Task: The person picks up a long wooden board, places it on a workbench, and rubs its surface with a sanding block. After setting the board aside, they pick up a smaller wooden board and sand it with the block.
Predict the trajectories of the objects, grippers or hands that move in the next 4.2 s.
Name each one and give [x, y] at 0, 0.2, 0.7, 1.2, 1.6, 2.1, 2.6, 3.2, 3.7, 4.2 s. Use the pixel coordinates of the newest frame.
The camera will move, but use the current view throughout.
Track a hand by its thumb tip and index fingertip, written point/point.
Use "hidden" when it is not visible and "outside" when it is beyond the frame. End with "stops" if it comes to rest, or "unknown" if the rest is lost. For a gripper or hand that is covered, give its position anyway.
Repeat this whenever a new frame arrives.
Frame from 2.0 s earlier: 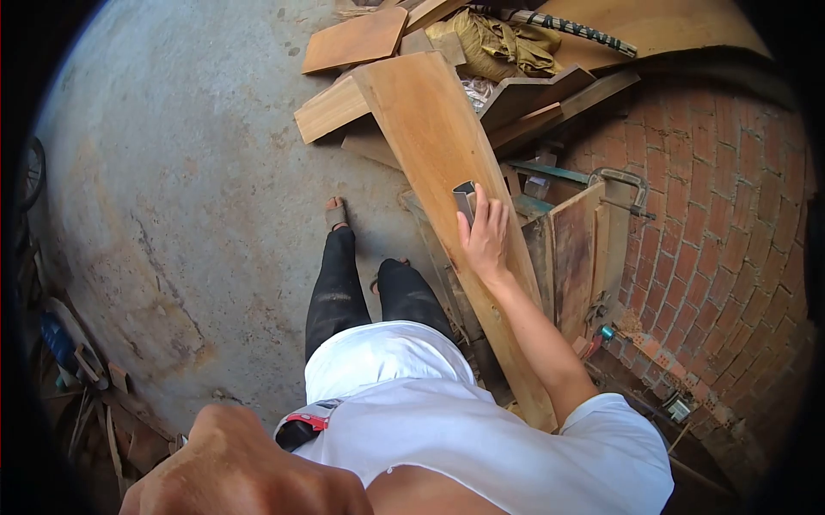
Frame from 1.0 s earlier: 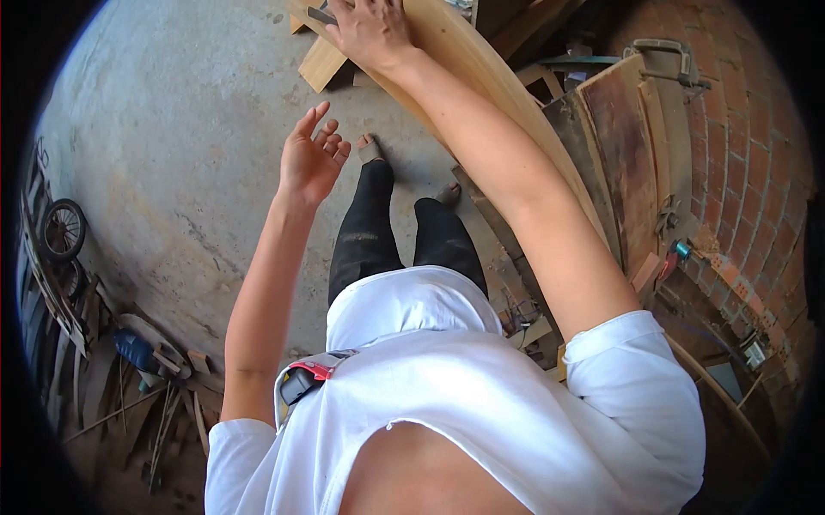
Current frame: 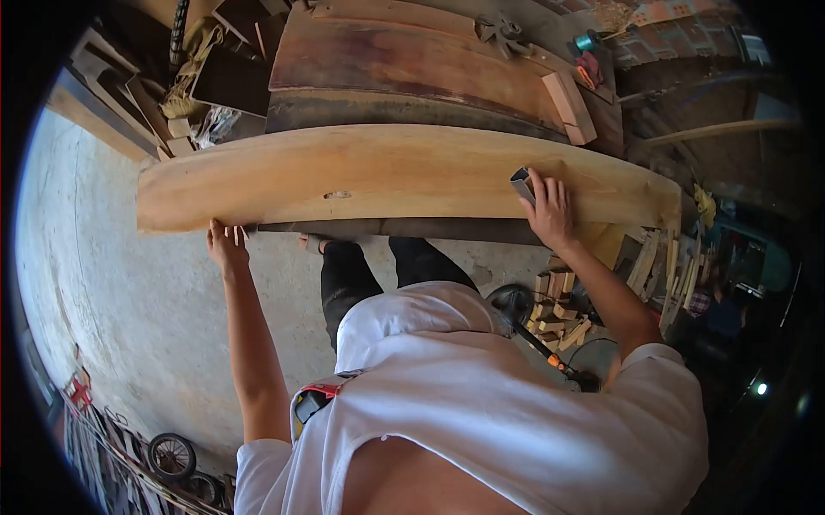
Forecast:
long wooden board: [406, 174] [414, 171] [404, 176] [498, 178] stops
small gray sanding block: [526, 187] [415, 172] [584, 180] [405, 143] [313, 139] [553, 162] [585, 198] [638, 202] [603, 185] [584, 168]
left hand: [211, 219]/[213, 218] [232, 206]/[236, 211] [235, 207]/[239, 208] [239, 207]/[245, 213] [238, 208]/[244, 219] [240, 209]/[247, 212] [349, 171]/[318, 155] [507, 143]/[501, 124] stops
right hand: [523, 200]/[531, 168] [417, 190]/[419, 156] [576, 190]/[586, 167] [413, 158]/[400, 130] [320, 157]/[308, 126] [546, 173]/[554, 149] [585, 212]/[588, 189] [635, 212]/[643, 196] [599, 195]/[608, 176] [579, 176]/[586, 159]

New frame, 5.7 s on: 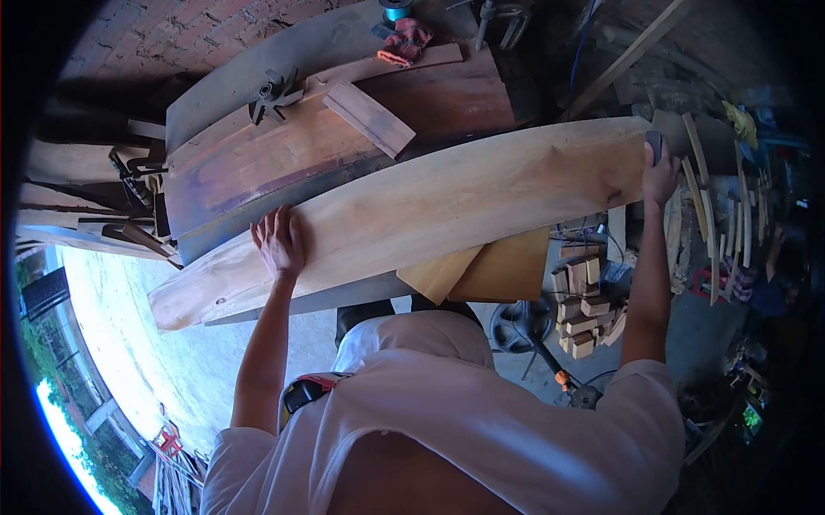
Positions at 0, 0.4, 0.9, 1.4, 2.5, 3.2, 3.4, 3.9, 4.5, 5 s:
small gray sanding block: [654, 147] [646, 185] [636, 183] [357, 203] [574, 118] [448, 166] [405, 195] [256, 221] [267, 236] [465, 156]
left hand: [292, 218]/[285, 205] [292, 218]/[286, 204] [294, 218]/[285, 204] [292, 220]/[282, 206] [292, 219]/[283, 205] [292, 220]/[282, 206] [284, 227]/[265, 206] [245, 280]/[222, 272] stops
right hand: [646, 143]/[662, 135] [636, 182]/[654, 171] [626, 180]/[644, 168] [363, 212]/[353, 184] [564, 119]/[579, 101] [446, 173]/[449, 146] [412, 206]/[397, 178] [263, 226]/[245, 211] [277, 241]/[253, 229] [454, 166]/[450, 137]

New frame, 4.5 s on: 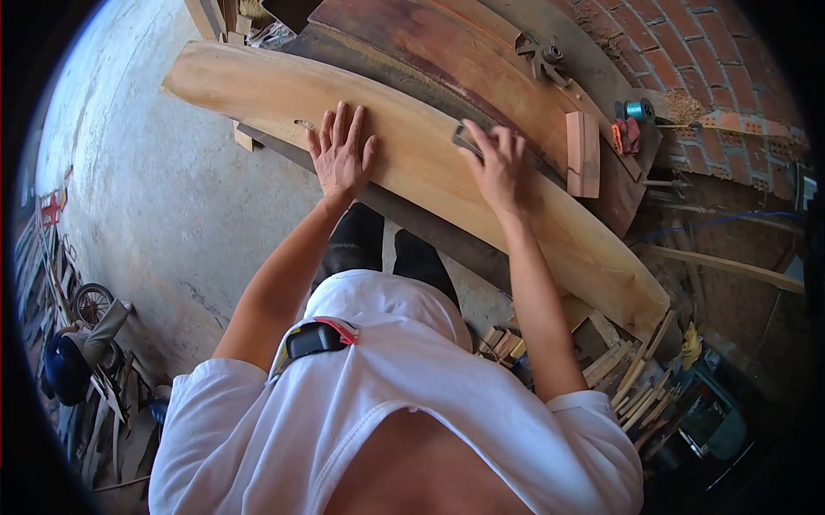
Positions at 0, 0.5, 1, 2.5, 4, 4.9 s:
long wooden board: [419, 152] [419, 152] [419, 152] [419, 152] [419, 152] [366, 137]
small gray sanding block: [468, 140] [612, 241] [603, 284] [561, 209] [414, 123] [215, 46]
left hand: [373, 137]/[360, 107] [373, 137]/[360, 107] [372, 136]/[361, 106] [295, 133]/[258, 134] unknown
right hand: [465, 151]/[469, 123] [601, 239]/[615, 224] [598, 290]/[610, 273] [553, 211]/[567, 190] [407, 130]/[406, 99] [215, 49]/[215, 33]

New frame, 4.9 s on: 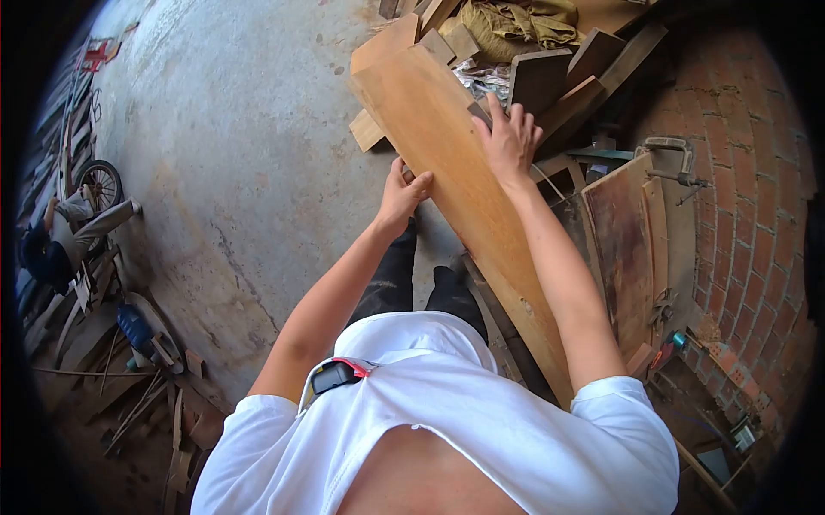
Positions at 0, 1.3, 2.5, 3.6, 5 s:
long wooden board: [496, 232] [476, 197] [547, 299] [559, 330] [328, 270]
small gray sanding block: [481, 116] [448, 77] [551, 351] [635, 328] [605, 370]
left hand: [430, 170]/[417, 153] [424, 160]/[416, 151] [426, 163]/[422, 150] [452, 217]/[455, 213] [269, 136]/[294, 147]
right hand: [478, 119]/[491, 96] [444, 89]/[455, 60] [533, 344]/[554, 329] [633, 330]/[644, 331] [431, 361]/[448, 385]

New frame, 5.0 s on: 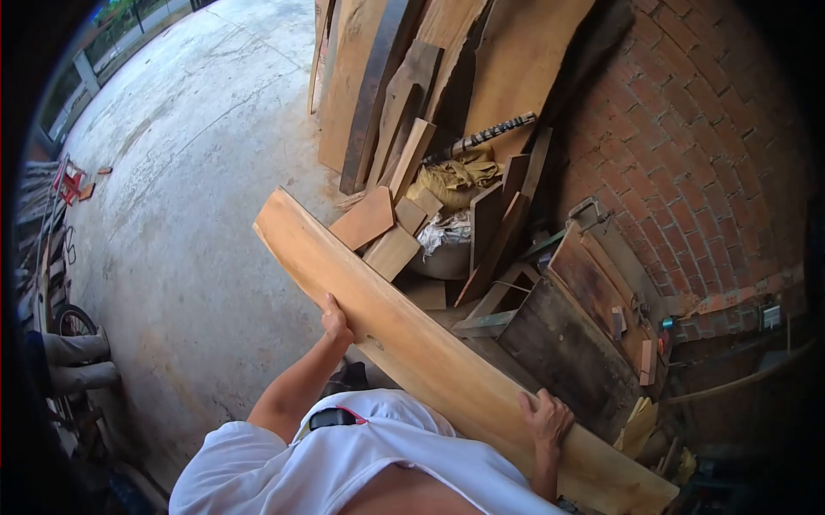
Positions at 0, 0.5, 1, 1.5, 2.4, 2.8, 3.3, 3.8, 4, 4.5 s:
long wooden board: [432, 360] [308, 222] [262, 97] outside [365, 10] [386, 32] [362, 49] stops
left hand: [328, 289]/[341, 301] [258, 175]/[274, 185] [222, 54]/[235, 58] outside outside [367, 28]/[375, 30] [297, 122]/[312, 118] [299, 155]/[314, 152] [304, 159]/[314, 157] [313, 179]/[315, 182]
right hand: [522, 394]/[540, 405] [405, 311]/[416, 332] [331, 162]/[339, 182] [300, 66]/[303, 77] [245, 246]/[238, 247] [270, 208]/[269, 221] [246, 293]/[247, 303] [245, 319]/[245, 321] [253, 299]/[254, 304] [335, 298]/[336, 305]

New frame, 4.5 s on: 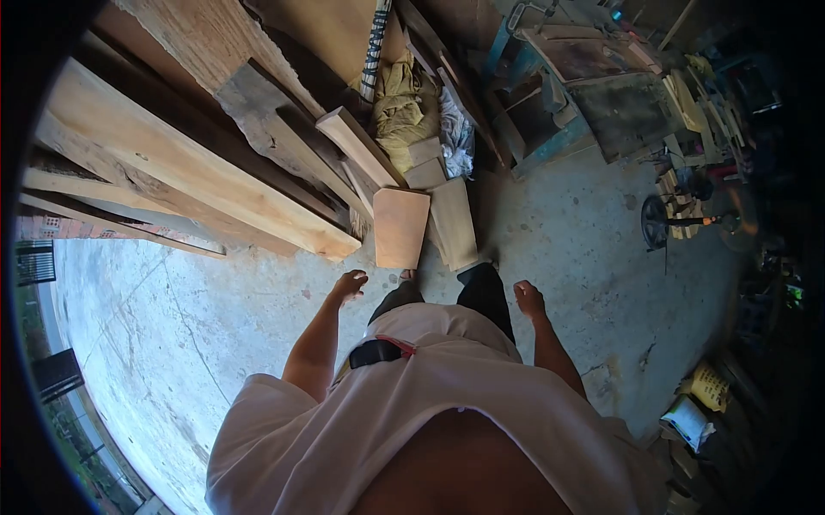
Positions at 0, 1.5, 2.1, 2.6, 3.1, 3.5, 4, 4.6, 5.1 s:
small gray sanding block: hidden hidden hidden [614, 57] [614, 57] [614, 57] [614, 57] [674, 70] [681, 76]
short pale wooden board: [454, 223] [456, 201] [498, 242] [599, 217] [679, 158] [646, 102] [613, 91] [602, 92] [611, 91]
left hand: [367, 276]/[365, 274] [520, 251]/[512, 253] [488, 314]/[483, 314] [547, 225]/[552, 210] [659, 145]/[649, 145] [618, 88]/[607, 96] [606, 91]/[593, 99] [611, 101]/[593, 96] [622, 116]/[600, 102]
right hand: [513, 285]/[515, 286] [455, 190]/[451, 183] [509, 252]/[514, 247] [648, 237]/[635, 241] [697, 217]/[688, 211] [668, 158]/[662, 156] [639, 73]/[646, 60] [660, 72]/[668, 65] [649, 70]/[652, 72]

